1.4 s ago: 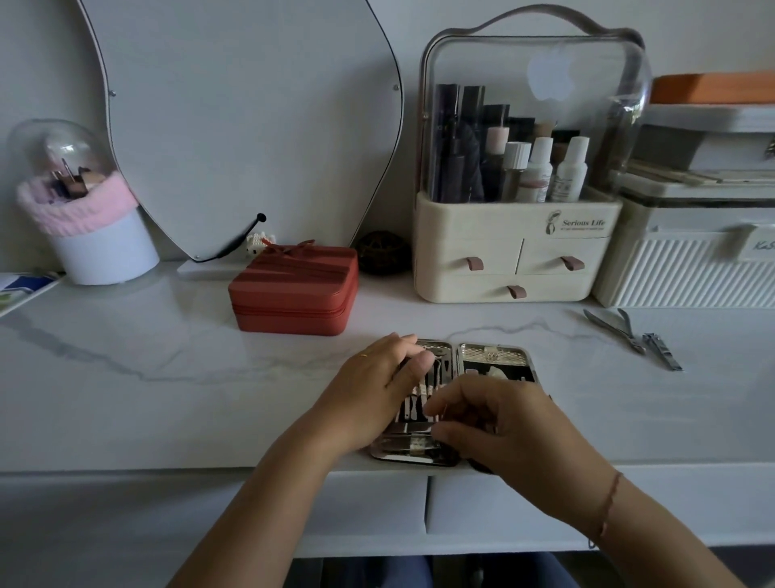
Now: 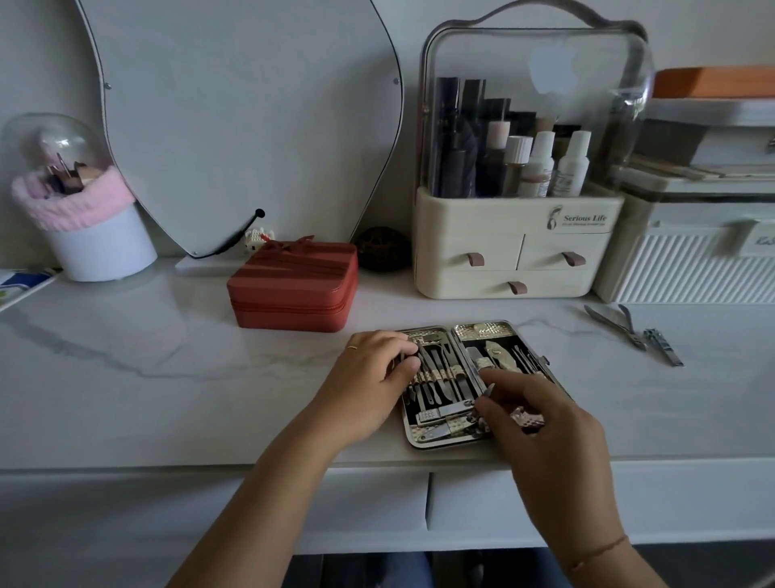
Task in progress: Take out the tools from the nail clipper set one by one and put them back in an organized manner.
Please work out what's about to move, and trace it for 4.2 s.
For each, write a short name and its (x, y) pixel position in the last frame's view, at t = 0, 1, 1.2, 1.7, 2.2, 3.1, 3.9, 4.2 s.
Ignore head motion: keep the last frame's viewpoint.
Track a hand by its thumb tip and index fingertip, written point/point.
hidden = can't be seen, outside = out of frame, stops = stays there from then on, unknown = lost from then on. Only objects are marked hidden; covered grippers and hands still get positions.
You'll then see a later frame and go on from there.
gold manicure case: (466, 382) (476, 383) stops
silver nail clipper: (664, 347) (656, 338) (651, 337) (537, 288) (503, 282) (492, 279) (506, 286) (495, 294)
left hand: (418, 353)/(421, 338) (442, 383)/(421, 331) (449, 391)/(422, 330) (485, 323)/(467, 307) (502, 307)/(496, 284) (484, 294)/(497, 293) (485, 302)/(500, 306) (492, 300)/(498, 316)
right hand: (474, 397)/(473, 372) (653, 336)/(669, 331) (650, 339)/(656, 345) (535, 295)/(527, 300) (494, 286)/(504, 281) (506, 280)/(505, 267) (532, 258)/(516, 260) (502, 290)/(497, 285)

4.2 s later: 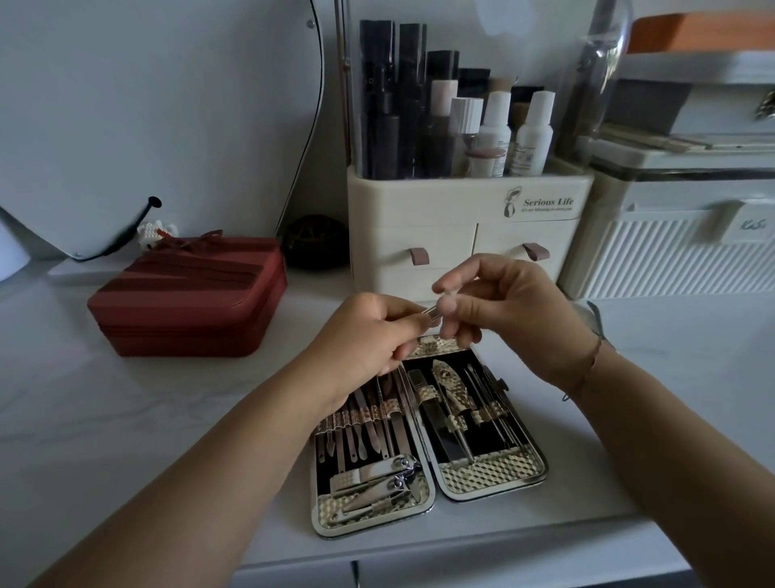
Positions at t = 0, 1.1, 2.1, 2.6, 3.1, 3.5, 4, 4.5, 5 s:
silver nail clipper: (434, 310) (448, 293) (465, 330) (463, 335) (460, 336) (469, 331) (466, 335) stops
left hand: (435, 312)/(444, 331) (423, 304)/(428, 314) (404, 332)/(428, 324) (406, 331)/(423, 322) (409, 332)/(425, 322) stops
right hand: (444, 303)/(440, 294) (479, 261)/(463, 272) (503, 282)/(495, 300) (493, 294)/(487, 310) (496, 293)/(490, 311) (504, 291)/(497, 305) (494, 292)/(490, 309) stops

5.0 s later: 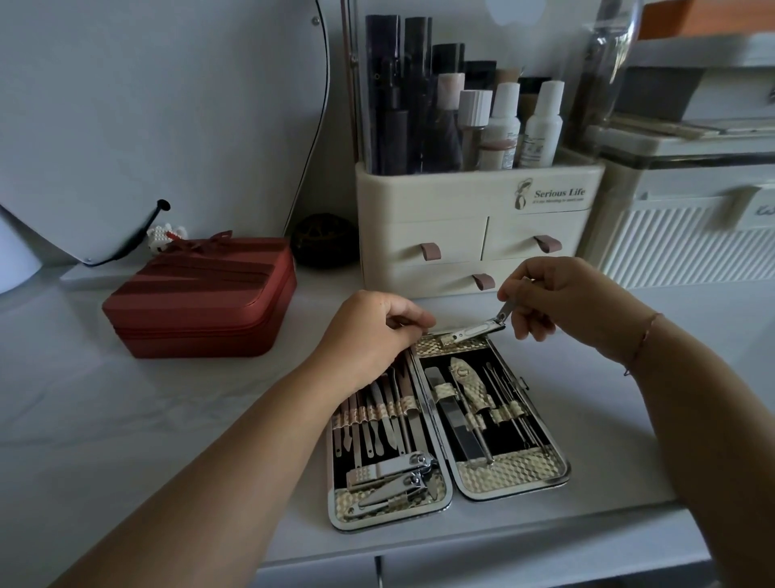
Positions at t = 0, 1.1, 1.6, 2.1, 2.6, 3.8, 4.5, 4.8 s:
silver nail clipper: (476, 330) (474, 317) (479, 320) (478, 331) (472, 336) (475, 333) (459, 342) (457, 341)
right hand: (505, 283)/(501, 301) (507, 276)/(499, 294) (511, 262)/(506, 287) (503, 274)/(502, 299) (499, 287)/(493, 310) (506, 275)/(493, 301) (471, 313)/(464, 322) (461, 308)/(446, 307)

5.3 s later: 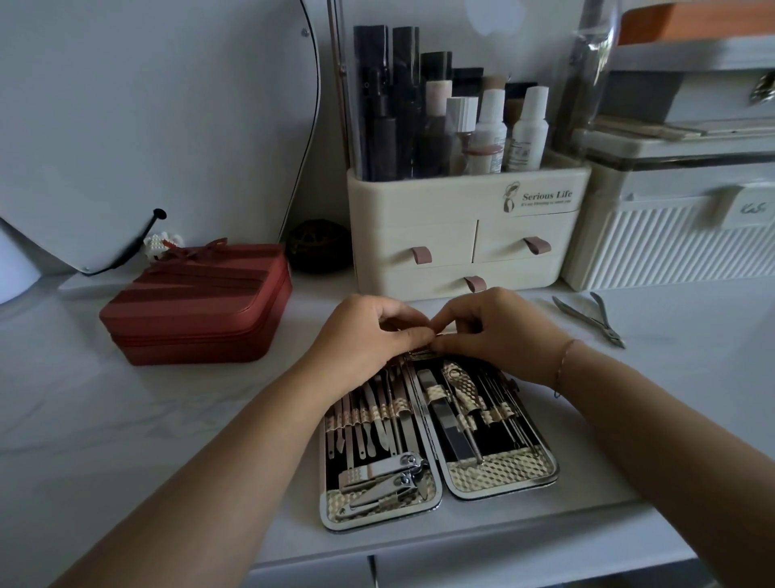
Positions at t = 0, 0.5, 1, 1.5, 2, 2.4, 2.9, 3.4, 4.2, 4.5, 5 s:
silver nail clipper: (426, 353) (470, 353) stops
steel cuticle nipper: (596, 321) (590, 321) (586, 321) (514, 335) (500, 349) (489, 355) (487, 363) (484, 373) (461, 399) (459, 397) (457, 394)
left hand: (436, 331)/(437, 324) (435, 342)/(436, 330) (469, 376)/(464, 358) (464, 367)/(472, 356) (467, 379)/(460, 372) (479, 363)/(474, 358) (473, 360)/(462, 356) (472, 362)/(462, 357) (469, 340)/(460, 340) (447, 324)/(447, 331) (442, 318)/(443, 328)
right hand: (429, 340)/(427, 333) (530, 286)/(532, 285) (589, 305)/(592, 312) (509, 317)/(497, 312) (505, 325)/(491, 316) (504, 316)/(484, 312) (485, 335)/(462, 316) (490, 332)/(480, 323) (459, 365)/(462, 358) (449, 366)/(457, 357) (445, 370)/(451, 363)

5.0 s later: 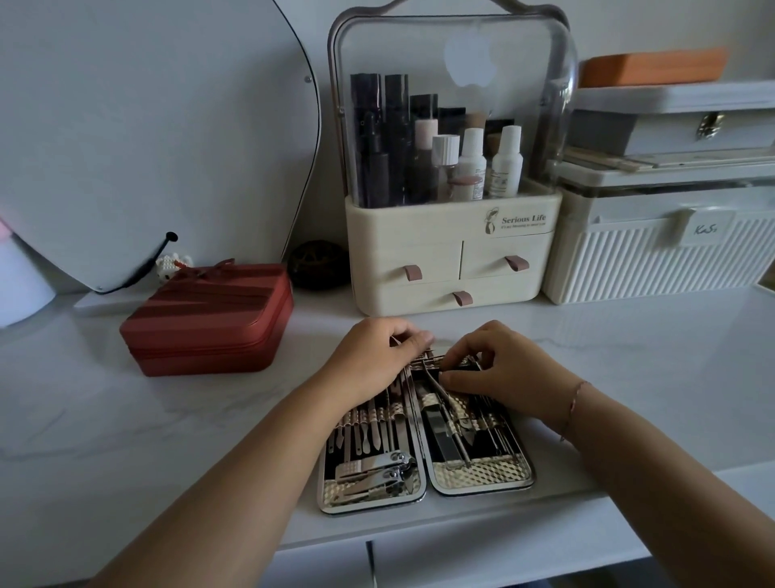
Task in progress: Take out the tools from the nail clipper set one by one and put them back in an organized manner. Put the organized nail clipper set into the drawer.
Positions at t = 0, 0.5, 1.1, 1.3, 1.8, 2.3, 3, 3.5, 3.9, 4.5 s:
gold manicure case: (418, 428) (418, 427) (419, 427) (419, 427) (394, 432) (397, 432) (442, 423) (447, 424) stops
white desk drawer: (590, 530) (590, 530) (590, 530) (590, 530) (590, 530) (590, 530) (590, 530) (590, 530) (590, 530) (712, 523)
left hand: (432, 330)/(433, 339) (432, 328)/(431, 341) (430, 325)/(430, 338) (428, 326)/(428, 343) (390, 325)/(389, 337) (311, 385)/(317, 376) (440, 368)/(434, 349) (485, 446)/(450, 362) (508, 491)/(457, 367) (495, 530)/(465, 446)
right hand: (435, 377)/(440, 370) (438, 378)/(450, 379) (442, 373)/(455, 367) (451, 362)/(459, 362) (472, 405)/(473, 347) (457, 402)/(463, 353) (466, 381)/(431, 395) (459, 408)/(452, 411) (465, 397)/(471, 384) (639, 550)/(617, 538)

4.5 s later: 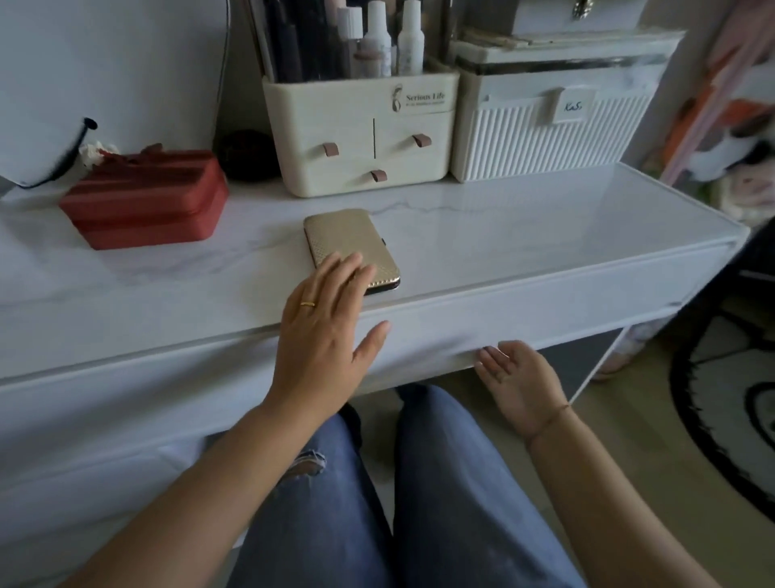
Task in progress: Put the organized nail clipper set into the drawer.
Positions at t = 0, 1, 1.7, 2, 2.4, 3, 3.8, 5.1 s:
gold manicure case: (351, 247) (351, 247) (351, 247) (353, 253) (439, 262) (546, 322) (544, 317) hidden
white desk drawer: (539, 314) (585, 393) (642, 474) (642, 474) (642, 474) (642, 474) (642, 474) (516, 324)
left hand: (384, 315)/(365, 266) (472, 364)/(427, 393) (444, 293)/(431, 303) (340, 234)/(343, 235) (440, 269)/(414, 221) (496, 321)/(509, 314) (546, 368)/(494, 297) (378, 337)/(386, 284)
right hand: (498, 344)/(486, 340) (563, 347)/(558, 339) (596, 309)/(593, 354) (381, 219)/(380, 230) (482, 212)/(469, 243) (601, 312)/(595, 319) (584, 343)/(597, 270) (483, 298)/(515, 259)

